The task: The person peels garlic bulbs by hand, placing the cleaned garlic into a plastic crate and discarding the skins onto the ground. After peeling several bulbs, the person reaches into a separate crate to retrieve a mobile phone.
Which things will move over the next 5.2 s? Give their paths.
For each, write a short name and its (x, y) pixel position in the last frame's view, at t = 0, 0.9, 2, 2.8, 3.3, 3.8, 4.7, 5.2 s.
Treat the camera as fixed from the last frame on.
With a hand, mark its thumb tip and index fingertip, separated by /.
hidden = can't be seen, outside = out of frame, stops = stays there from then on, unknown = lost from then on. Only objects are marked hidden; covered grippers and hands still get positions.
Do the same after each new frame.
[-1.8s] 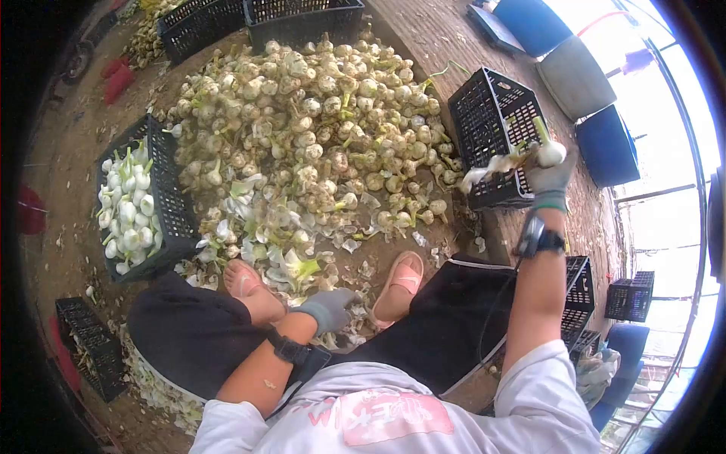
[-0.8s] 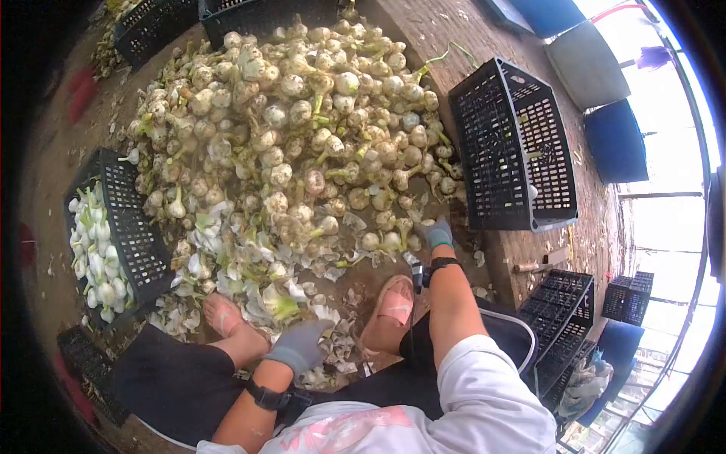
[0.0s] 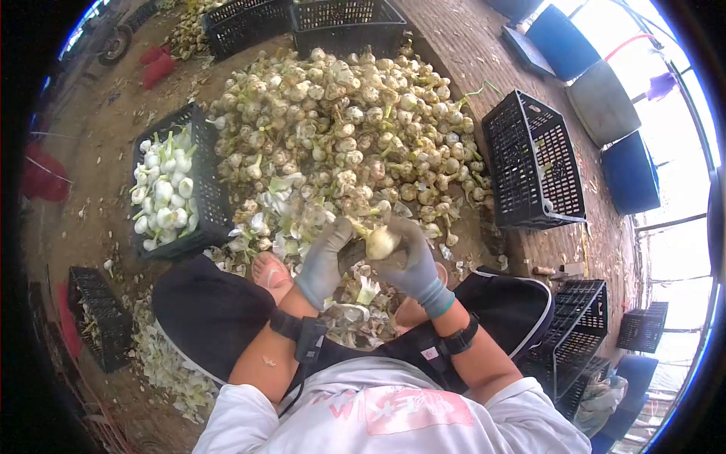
garlic bulb with short stem: (380, 241) (383, 265) (356, 228) (559, 174) hidden hidden hidden hidden
garlic bulb with thick pale stem: hidden hidden hidden hidden (363, 188) (350, 229) (373, 253) (360, 250)
left hand: (340, 220)/(353, 218) (362, 275)/(368, 271) (323, 232)/(322, 222) (384, 306)/(396, 278) (359, 286)/(364, 263) (322, 221)/(322, 213) (335, 261)/(335, 247) (355, 303)/(369, 292)
right hand: (374, 255)/(383, 223) (391, 252)/(379, 238) (391, 266)/(392, 239) (514, 171)/(516, 167) (349, 192)/(371, 187) (340, 247)/(352, 206) (371, 257)/(360, 235) (353, 249)/(355, 227)

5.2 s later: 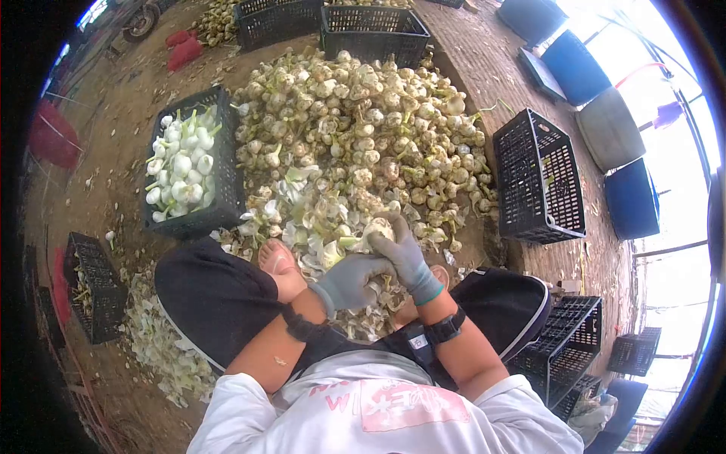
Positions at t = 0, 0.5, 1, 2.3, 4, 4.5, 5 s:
garlic bulb with thick pale stem: (378, 234) (385, 231) (384, 233) (389, 273) (366, 214) (364, 219) (550, 182)
left hand: (368, 285)/(382, 275) (365, 231)/(364, 219) (357, 222)/(356, 211) (346, 231)/(350, 219) (333, 217)/(335, 208) (336, 220)/(339, 212) (391, 313)/(390, 296)
right hand: (372, 232)/(374, 213) (391, 223)/(371, 224) (374, 246)/(394, 207) (398, 228)/(358, 223) (390, 239)/(396, 217) (398, 233)/(401, 208) (558, 176)/(542, 174)

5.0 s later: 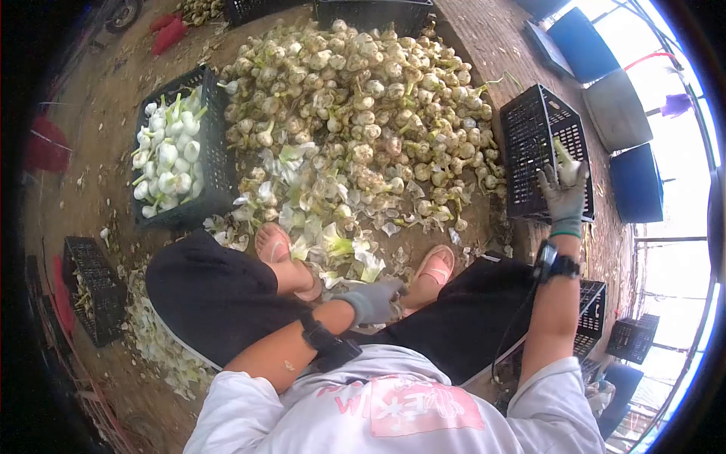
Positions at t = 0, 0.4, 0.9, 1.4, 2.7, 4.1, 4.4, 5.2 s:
round white garlic bulb: hidden hidden (352, 196) (365, 207) (399, 232) (387, 220) (377, 216) hidden
left hand: (398, 306)/(396, 286) (385, 320)/(393, 305) (379, 298)/(383, 287) (343, 237)/(333, 195) (358, 239)/(370, 223) (358, 241)/(366, 233) (344, 226)/(349, 214) (211, 140)/(197, 130)
right hand: (576, 163)/(558, 159) (332, 249)/(328, 227) (340, 214)/(339, 203) (354, 222)/(357, 194) (409, 222)/(385, 213) (406, 218)/(408, 217) (423, 211)/(434, 213) (392, 201)/(394, 181)

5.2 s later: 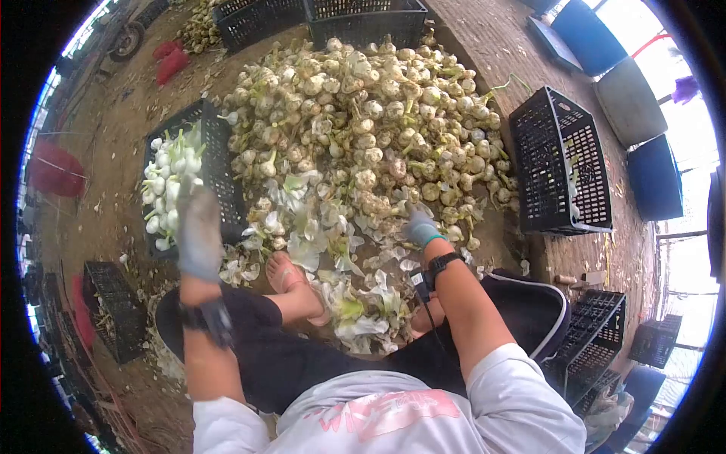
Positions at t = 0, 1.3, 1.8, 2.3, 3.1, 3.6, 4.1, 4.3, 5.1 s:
garlic bulb with yellow-green stem: (413, 209) (382, 284) (398, 282) (388, 311) (298, 209) hidden hidden hidden hidden
large garlic bulb with green stem: hidden hidden hidden hidden hidden (369, 201) (386, 196) (368, 229) (357, 270)
left hand: (200, 191)/(189, 178) (351, 266)/(363, 243) (359, 294)/(372, 285) (345, 267)/(349, 252) (270, 220)/(273, 212) (206, 178)/(188, 157) (323, 237)/(311, 198) (333, 237)/(321, 205) (317, 260)/(325, 232)
right hand: (397, 227)/(399, 204) (383, 295)/(385, 289) (406, 264)/(381, 263) (380, 299)/(356, 276) (369, 302)/(376, 284) (355, 211)/(370, 187) (372, 207)/(381, 183) (363, 247)/(364, 207) (354, 285)/(357, 276)

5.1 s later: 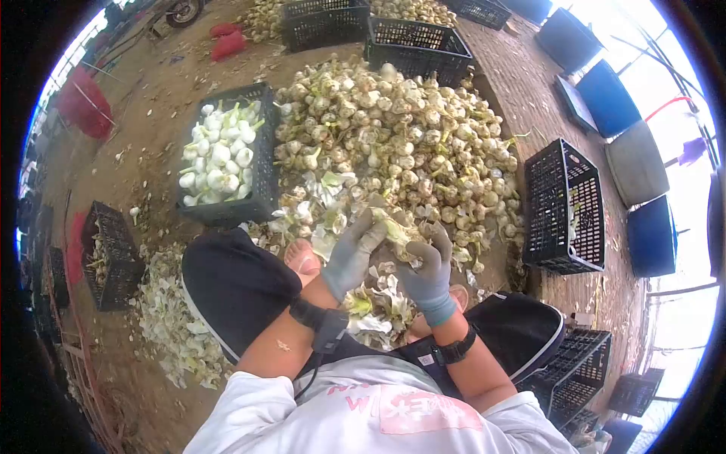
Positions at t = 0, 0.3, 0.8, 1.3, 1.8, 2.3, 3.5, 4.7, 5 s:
large garlic bulb with green stem: (403, 241) (407, 241) (421, 278) (423, 253) (415, 256) (409, 238) (409, 240) (389, 223) (427, 252)
left hand: (376, 222)/(380, 207) (372, 234)/(377, 216) (359, 222)/(362, 208) (403, 260)/(404, 240) (393, 247)/(394, 233) (380, 223)/(383, 216) (376, 231)/(381, 221) (359, 219)/(372, 213) (396, 260)/(399, 255)
right hand: (394, 257)/(403, 244) (408, 248)/(414, 225) (439, 241)/(396, 231) (436, 230)/(420, 222) (430, 233)/(423, 217) (404, 250)/(417, 224) (423, 239)/(413, 227) (407, 272)/(411, 240) (423, 247)/(430, 230)

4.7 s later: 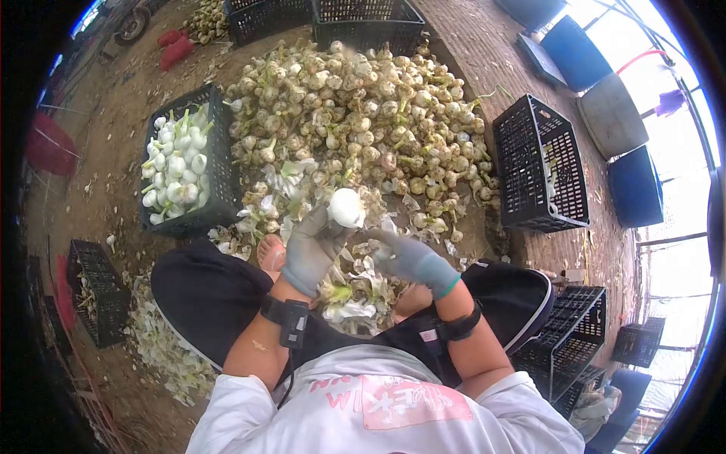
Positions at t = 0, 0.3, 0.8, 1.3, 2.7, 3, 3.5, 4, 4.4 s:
large garlic bulb with green stem: (346, 208) (392, 232) hidden hidden hidden hidden hidden hidden hidden
garlic bulb with long green stem: hidden hidden hidden (386, 160) (392, 243) (396, 293) (389, 238) (378, 220) (377, 220)
left hand: (313, 208)/(327, 199) (361, 244)/(364, 238) (380, 259)/(376, 249) (371, 250)/(372, 235) (378, 260)/(376, 242) (333, 222)/(333, 208) (383, 262)/(389, 248) (359, 239)/(353, 230) (361, 240)/(359, 236)
right hand: (374, 255)/(375, 220) (387, 227)/(392, 207) (547, 152)/(546, 151) (380, 169)/(384, 148) (387, 229)/(377, 220) (407, 243)/(355, 235) (403, 221)/(387, 219) (391, 222)/(396, 223) (391, 214)/(395, 219)

